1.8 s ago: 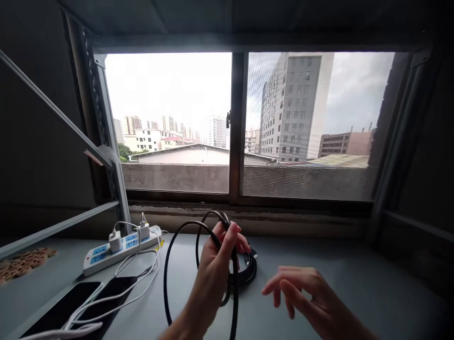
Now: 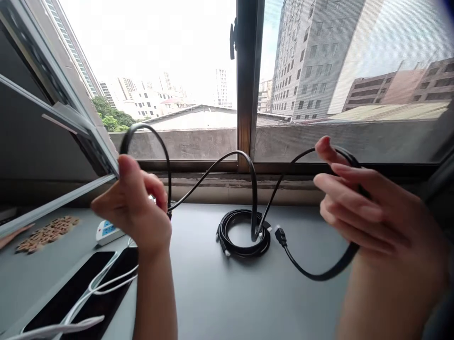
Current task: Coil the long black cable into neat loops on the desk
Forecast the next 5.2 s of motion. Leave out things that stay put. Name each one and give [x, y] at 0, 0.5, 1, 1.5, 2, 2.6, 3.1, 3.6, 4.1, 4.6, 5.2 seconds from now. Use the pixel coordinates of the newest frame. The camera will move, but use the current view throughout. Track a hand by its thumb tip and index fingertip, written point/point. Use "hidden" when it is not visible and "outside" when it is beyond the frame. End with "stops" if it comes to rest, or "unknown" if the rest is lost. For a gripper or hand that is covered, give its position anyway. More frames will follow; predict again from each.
long black cable: [245, 194] [230, 195] [279, 186] [284, 199] [265, 204] [285, 203] [313, 191] [295, 214] [265, 168] [277, 186] [288, 193]
left hand: [135, 160]/[168, 204] [135, 172]/[171, 241] [216, 215]/[211, 250] [276, 224]/[273, 220] [226, 173]/[229, 194] [243, 179]/[242, 198] [269, 186]/[268, 218] unknown
right hand: [328, 170]/[301, 149] [282, 179]/[277, 158] [324, 168]/[297, 165] [298, 181]/[287, 180] [296, 184]/[289, 171] [316, 191]/[376, 243] [359, 195]/[421, 276] [306, 226]/[341, 293] [286, 160]/[293, 172] [295, 169]/[317, 128] [317, 157]/[312, 142]

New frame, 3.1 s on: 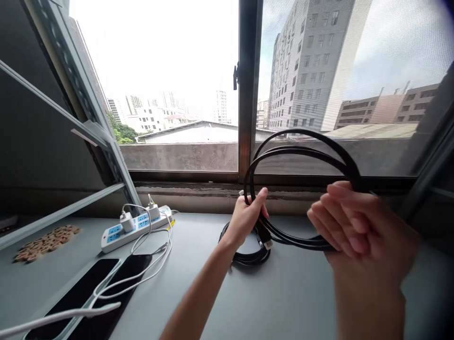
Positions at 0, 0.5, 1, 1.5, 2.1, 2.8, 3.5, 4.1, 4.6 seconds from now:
long black cable: [302, 192] [286, 203] [264, 176] [274, 189] [283, 195] [274, 207] [275, 208] [264, 217] [257, 211]
right hand: [324, 188]/[364, 238] [292, 208]/[317, 254] [281, 169]/[287, 179] [287, 175]/[301, 146] [304, 167]/[299, 156] [293, 176]/[283, 172] [278, 188]/[272, 178] [262, 195]/[260, 176] [261, 182]/[263, 178]

